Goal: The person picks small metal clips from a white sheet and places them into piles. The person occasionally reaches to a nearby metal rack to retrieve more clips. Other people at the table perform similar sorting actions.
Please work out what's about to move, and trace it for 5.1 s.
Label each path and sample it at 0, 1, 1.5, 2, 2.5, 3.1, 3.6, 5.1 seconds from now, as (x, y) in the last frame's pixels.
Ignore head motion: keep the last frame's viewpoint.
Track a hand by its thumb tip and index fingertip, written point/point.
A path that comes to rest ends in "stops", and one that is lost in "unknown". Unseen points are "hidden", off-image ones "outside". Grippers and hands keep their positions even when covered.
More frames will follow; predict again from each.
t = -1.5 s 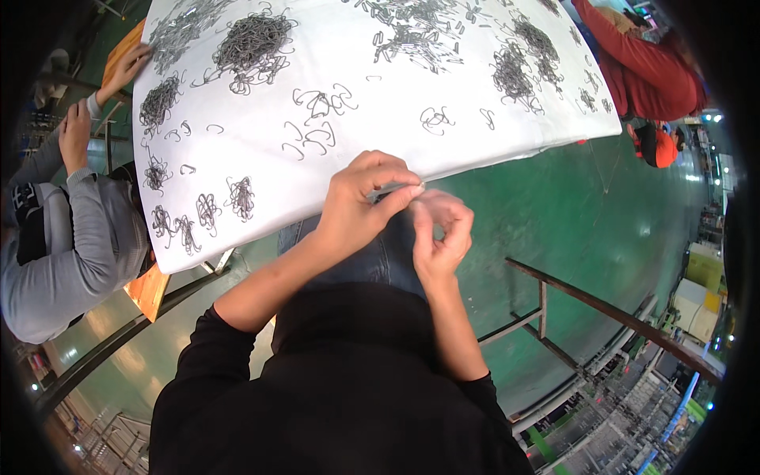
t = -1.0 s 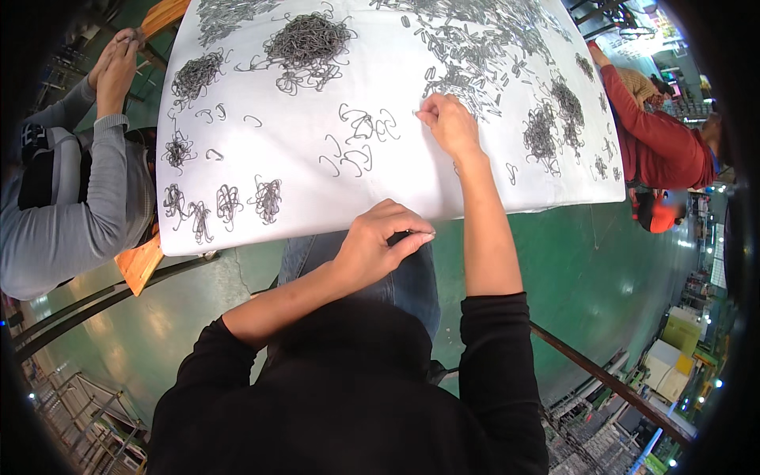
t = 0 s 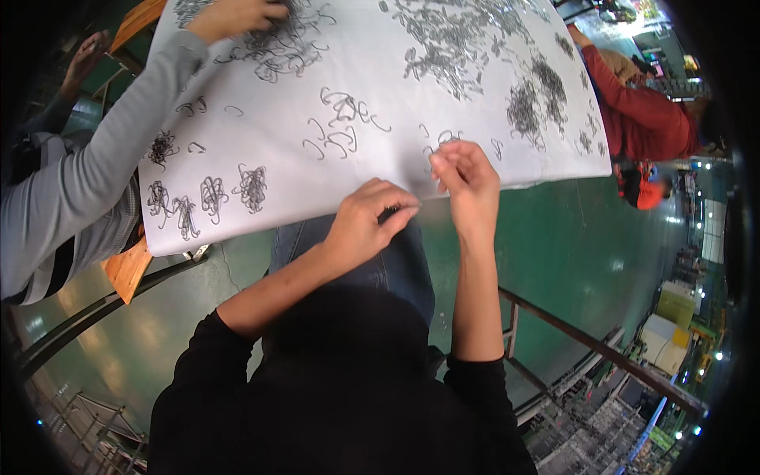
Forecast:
short chain of linked metal clips and hooks: (410, 208) (430, 212) (421, 214) (414, 212) (399, 212) (391, 208) (415, 203) (417, 212)
curved metal hook: (432, 153) (444, 215) (431, 212) hidden hidden hidden hidden hidden
curved metal hook: hidden hidden hidden hidden (378, 124) (397, 120) (432, 196) (429, 207)
small flat silver clip: hidden (408, 62) (406, 58) (420, 197) hidden hidden hidden hidden
left hand: (408, 211)/(412, 203) (408, 66)/(400, 64) (400, 68)/(399, 66) (414, 203)/(414, 196) (402, 219)/(404, 210) (400, 212)/(399, 204) (408, 209)/(409, 200) (423, 141)/(421, 134)
right hand: (434, 159)/(441, 150) (443, 222)/(454, 228) (427, 220)/(439, 223) (412, 218)/(424, 221) (389, 138)/(392, 137) (401, 120)/(404, 119) (432, 209)/(455, 199) (423, 216)/(442, 224)

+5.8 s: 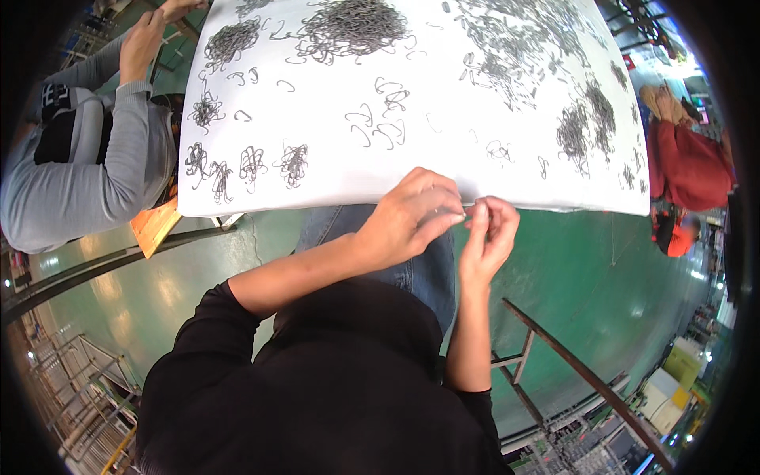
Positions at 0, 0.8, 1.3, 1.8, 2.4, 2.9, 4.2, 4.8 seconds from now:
short chain of linked metal clips and hooks: (463, 208) (427, 222) (429, 217) (453, 215) (462, 218) (471, 215) (452, 229) (454, 234)
curved metal hook: hidden (390, 120) (407, 107) (477, 211) (478, 222) (478, 215) hidden hidden
small flat silver clip: hidden hidden hidden hidden (463, 71) (478, 167) hidden hidden
left hand: (452, 220)/(454, 212) (433, 230)/(434, 221) (434, 223)/(437, 214) (450, 217)/(454, 210) (458, 72)/(453, 64) (471, 171)/(468, 165) (453, 237)/(451, 229) (452, 242)/(454, 232)
right hand: (480, 204)/(487, 199) (394, 120)/(397, 118) (412, 110)/(418, 106) (474, 218)/(497, 209) (476, 231)/(504, 231) (474, 223)/(497, 224) (447, 107)/(439, 105) (404, 94)/(405, 93)

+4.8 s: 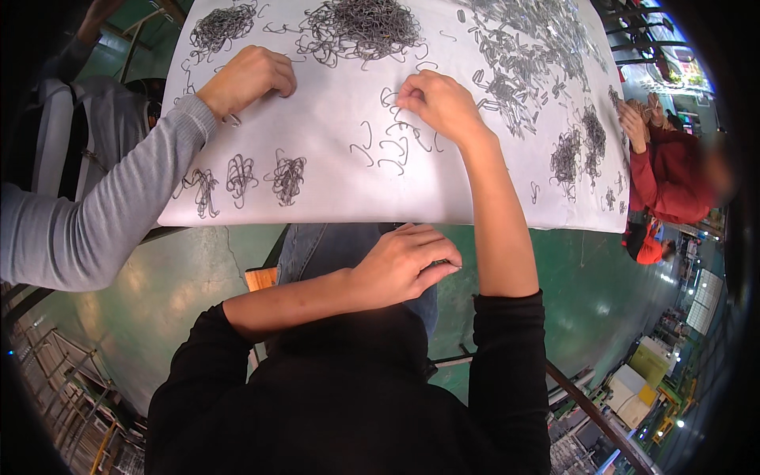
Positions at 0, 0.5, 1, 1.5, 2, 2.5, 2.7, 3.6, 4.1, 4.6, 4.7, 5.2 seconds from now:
short chain of linked metal clips and hooks: (451, 264) (453, 264) (456, 265) (459, 270) (462, 275) (463, 276) (463, 276) (458, 281) (459, 272) hidden hidden hidden
right hand: (407, 105)/(408, 104) (429, 105)/(433, 96) (452, 116)/(450, 112) (501, 161)/(502, 153) (414, 121)/(420, 120) (435, 116)/(432, 113) (401, 124)/(404, 117) (401, 91)/(400, 86) (453, 135)/(464, 132) (446, 68)/(431, 49) (441, 70)/(426, 56) (449, 52)/(447, 54)

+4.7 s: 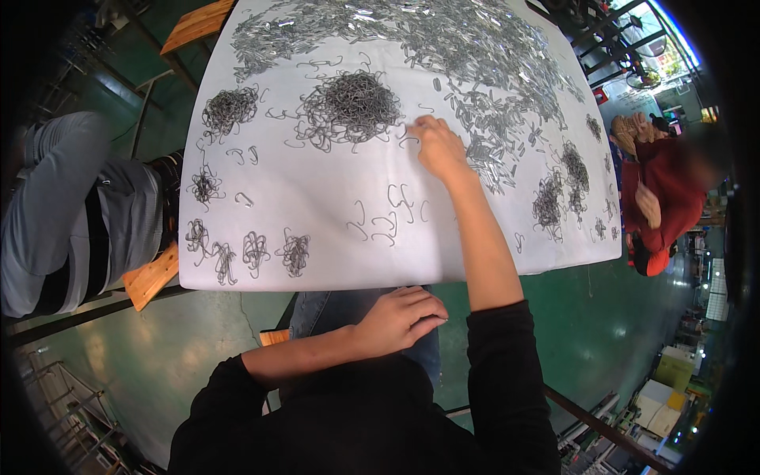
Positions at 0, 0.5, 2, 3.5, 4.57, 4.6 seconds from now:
large tangled clump of dark metal hooks: (360, 103) (360, 103) (377, 97) stops
left hand: (441, 323)/(440, 317) (434, 322)/(438, 317) (443, 320)/(442, 314) (440, 312)/(447, 306) (440, 172)/(446, 164) (441, 176)/(447, 166)
right hand: (423, 140)/(409, 128) (430, 120)/(429, 121) (384, 103)/(385, 80) (459, 316)/(462, 314) stops

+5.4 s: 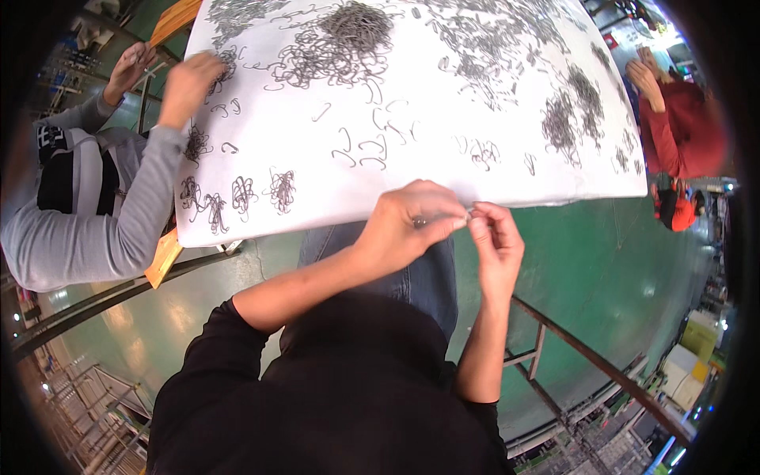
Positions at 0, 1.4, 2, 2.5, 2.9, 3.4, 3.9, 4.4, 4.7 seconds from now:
short chain of linked metal clips and hooks: (463, 217) (448, 237) (454, 242) (453, 251) stops
left hand: (453, 224)/(462, 214) (443, 242)/(447, 235) (445, 247)/(452, 240) (447, 258)/(453, 249) stops
right hand: (467, 216)/(474, 202) (419, 104)/(425, 105) (436, 85)/(428, 77) (411, 84)/(400, 81) (407, 110)/(403, 112) (368, 85)/(363, 84) (392, 77)/(372, 76) (386, 78)/(371, 78) (363, 83)/(359, 83)

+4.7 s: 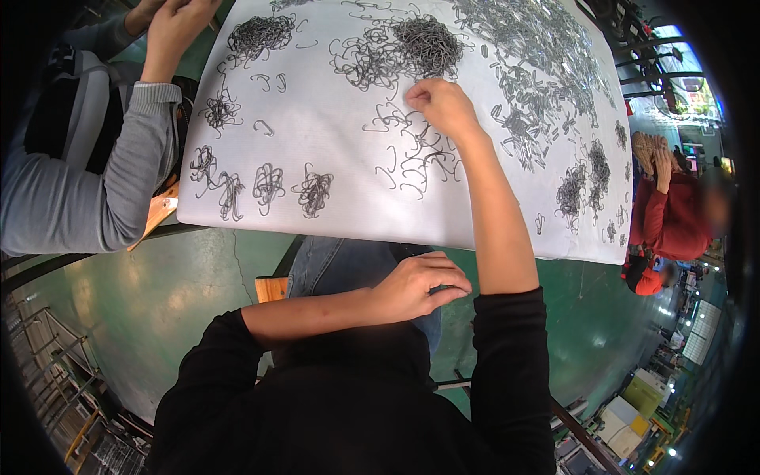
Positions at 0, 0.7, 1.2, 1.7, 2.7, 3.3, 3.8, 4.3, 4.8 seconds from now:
short chain of linked metal clips and hooks: (467, 292) (463, 290) (465, 280) (471, 268) (480, 274) (494, 263) (493, 282) (469, 308) hidden
curved metal hook: hidden hidden (413, 122) (492, 271) (496, 277) hidden hidden hidden hidden
small flat silver clip: hidden hidden hidden hidden (507, 134) (504, 253) (495, 284) hidden hidden
left hand: (462, 297)/(466, 290) (458, 296)/(464, 288) (458, 286)/(463, 278) (462, 270)/(471, 264) (498, 149)/(498, 141) (498, 257)/(498, 251) (482, 286)/(490, 280) (465, 311)/(471, 305) (464, 306)/(466, 300)
right hand: (415, 102)/(410, 100) (421, 101)/(421, 96) (411, 124)/(410, 122) (488, 279)/(505, 273) (490, 284)/(503, 293) (485, 272)/(497, 280) (502, 259)/(510, 254) (459, 104)/(451, 94) (442, 82)/(426, 77)

